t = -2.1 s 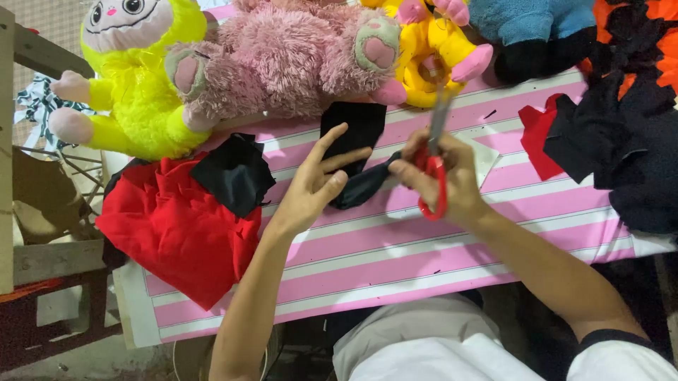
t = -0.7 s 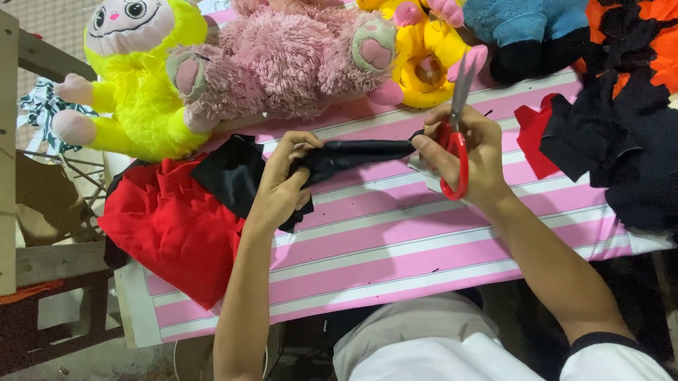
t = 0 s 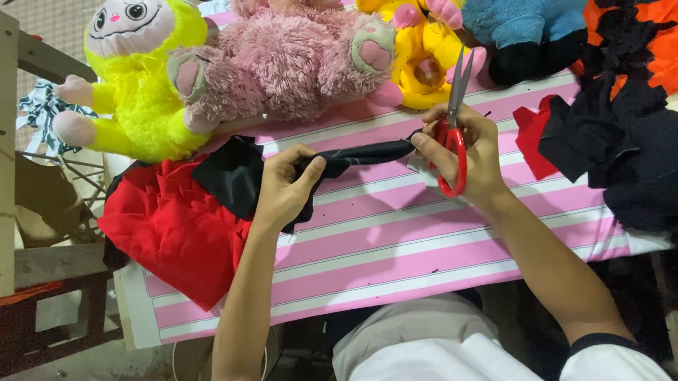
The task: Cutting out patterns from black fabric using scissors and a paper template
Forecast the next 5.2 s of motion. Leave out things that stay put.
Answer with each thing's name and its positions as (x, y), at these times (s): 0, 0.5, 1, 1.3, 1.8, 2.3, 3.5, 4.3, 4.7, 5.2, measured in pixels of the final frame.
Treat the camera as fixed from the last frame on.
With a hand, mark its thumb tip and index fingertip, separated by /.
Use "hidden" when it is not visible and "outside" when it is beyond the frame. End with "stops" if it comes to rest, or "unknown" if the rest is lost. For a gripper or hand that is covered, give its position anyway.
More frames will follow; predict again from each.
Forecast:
red-handled scissors: (451, 127) (455, 126) (456, 123) (449, 125) (461, 121) (445, 132) (442, 134) (413, 181) (392, 207) (385, 203)
black fabric piece with chalk outline: (339, 160) (357, 175) (358, 165) (359, 174) (362, 181) (351, 173) (342, 176) (329, 171) (333, 169) (335, 170)
left hand: (321, 157)/(327, 163) (339, 189)/(341, 168) (322, 164)/(328, 156) (319, 161)/(325, 155) (351, 199)/(353, 152) (326, 190)/(335, 147) (284, 192)/(341, 149) (333, 182)/(332, 138) (328, 184)/(328, 131) (339, 188)/(339, 133)
right hand: (416, 136)/(423, 123) (416, 139)/(422, 122) (422, 133)/(429, 115) (415, 134)/(425, 116) (426, 132)/(437, 117) (411, 143)/(421, 126) (407, 147)/(417, 130) (397, 202)/(385, 174) (398, 237)/(392, 226) (384, 229)/(379, 219)

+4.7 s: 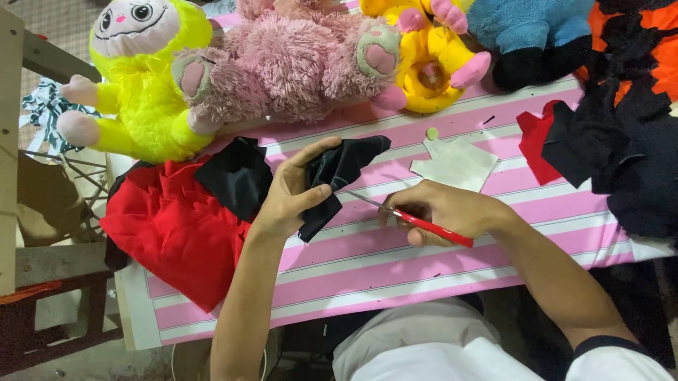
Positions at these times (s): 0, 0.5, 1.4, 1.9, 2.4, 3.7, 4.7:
left hand: (332, 187)/(333, 135) (343, 191)/(344, 136) (340, 190)/(341, 136) (335, 188)/(341, 140) (338, 195)/(342, 138) (331, 200)/(346, 146) (332, 203)/(348, 141)
right hand: (402, 241)/(396, 230) (388, 233)/(383, 223) (381, 233)/(384, 219) (389, 235)/(379, 215) (394, 235)/(377, 217) (392, 240)/(373, 210) (401, 234)/(381, 217)

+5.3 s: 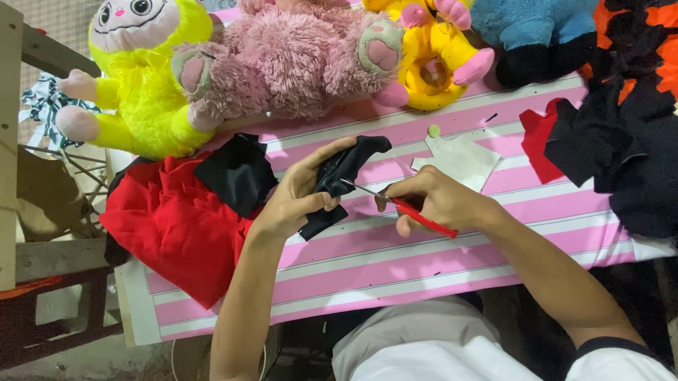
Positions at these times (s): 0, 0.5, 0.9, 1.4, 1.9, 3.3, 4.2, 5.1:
red-handled scissors: (390, 200) (392, 202) (395, 204) (396, 206) (396, 210) (394, 213) (407, 209) (413, 169)
black fabric piece with chalk outline: (339, 174) (340, 177) (340, 181) (340, 185) (337, 184) (342, 183) (325, 170) (355, 181)
left hand: (332, 201)/(350, 140) (329, 203)/(353, 146) (327, 209)/(357, 152) (325, 211)/(362, 153) (324, 213)/(356, 152) (337, 213)/(361, 151) (332, 185)/(340, 133) (346, 207)/(371, 147)
right hand: (395, 236)/(378, 212) (395, 239)/(386, 213) (395, 245)/(403, 221) (400, 247)/(398, 219) (404, 254)/(391, 219) (408, 252)/(390, 224) (398, 250)/(392, 213) (379, 192)/(396, 172)

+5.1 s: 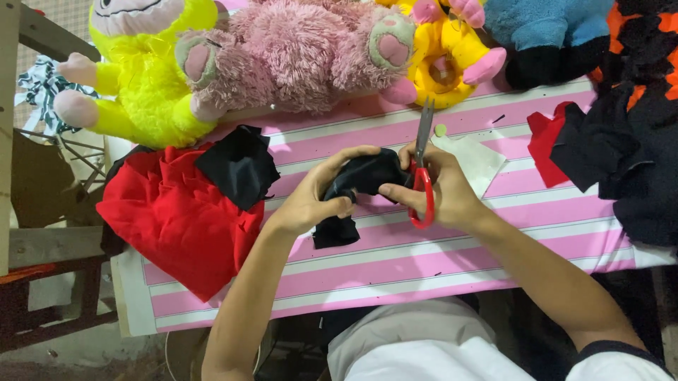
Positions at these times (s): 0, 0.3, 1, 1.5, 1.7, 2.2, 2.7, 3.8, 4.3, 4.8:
red-handled scissors: (420, 167) (431, 155) (446, 140) (442, 143) (445, 147) (440, 155) (434, 174) (393, 202) (389, 199) (387, 198)
black fabric piece with chalk outline: (360, 178) (362, 178) (377, 156) (368, 152) (370, 153) (362, 149) (345, 145) (339, 138) (346, 143) (345, 141)
left hand: (350, 204)/(378, 144) (337, 189)/(357, 139) (359, 160)/(369, 158) (351, 158)/(351, 146) (355, 162)/(353, 146) (345, 159)/(341, 134) (344, 160)/(340, 128) (346, 166)/(339, 130) (357, 172)/(352, 138) (358, 172)/(350, 137)
right hand: (384, 190)/(402, 170) (401, 182)/(408, 160) (419, 166)/(427, 142) (412, 162)/(422, 144) (413, 165)/(420, 146) (427, 183)/(416, 136) (429, 152)/(403, 162) (391, 206)/(384, 219) (383, 211)/(384, 216) (373, 218)/(384, 213)

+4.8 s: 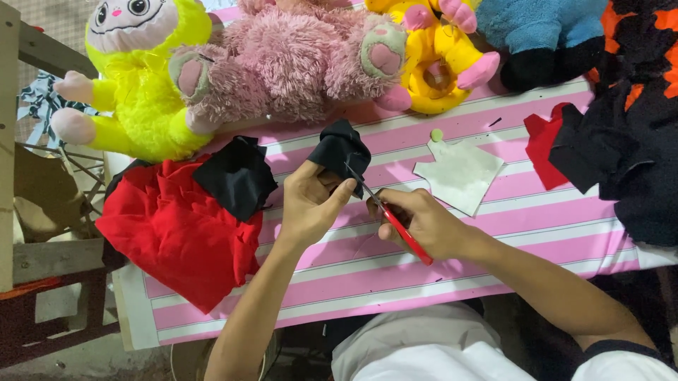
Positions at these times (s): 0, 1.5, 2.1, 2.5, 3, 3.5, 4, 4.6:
left hand: (355, 182)/(346, 148) (354, 186)/(348, 166) (367, 192)/(359, 178) (360, 181)/(353, 165) (353, 174)/(344, 155) (361, 182)/(336, 160) (364, 183)/(337, 161) (364, 183)/(346, 160)
right hand: (369, 230)/(381, 224) (379, 227)/(377, 231) (386, 225)/(381, 232) (379, 225)/(380, 220) (367, 237)/(389, 215) (382, 224)/(380, 227) (383, 219)/(379, 233) (381, 217)/(382, 227)

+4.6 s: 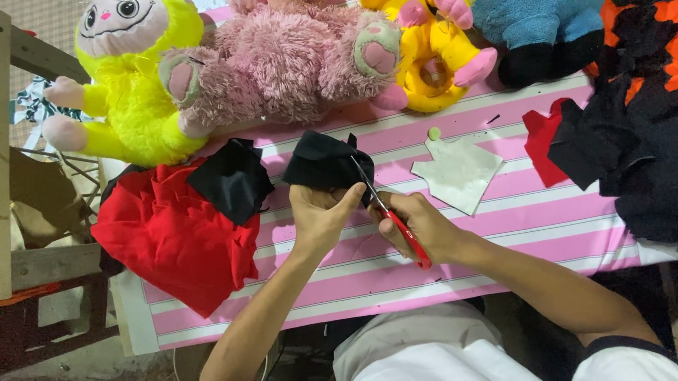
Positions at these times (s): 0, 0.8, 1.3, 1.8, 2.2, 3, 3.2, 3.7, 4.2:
black fabric piece with chalk outline: (328, 164) (327, 168) (325, 170) (329, 172) (332, 171) (347, 179) (345, 181) (341, 183) (324, 184)
left hand: (360, 185)/(342, 161) (351, 183)/(344, 162) (353, 180)/(340, 159) (364, 183)/(346, 159) (358, 183)/(348, 162) (339, 188)/(335, 190) (324, 171)/(328, 183) (302, 159)/(324, 155) (331, 181)/(325, 137)
right hand: (378, 220)/(380, 229) (368, 239)/(388, 215) (382, 230)/(383, 232) (387, 227)/(380, 237) (375, 231)/(380, 223) (380, 230)/(382, 203) (381, 228)/(379, 201) (378, 228)/(380, 195) (379, 229)/(381, 194)

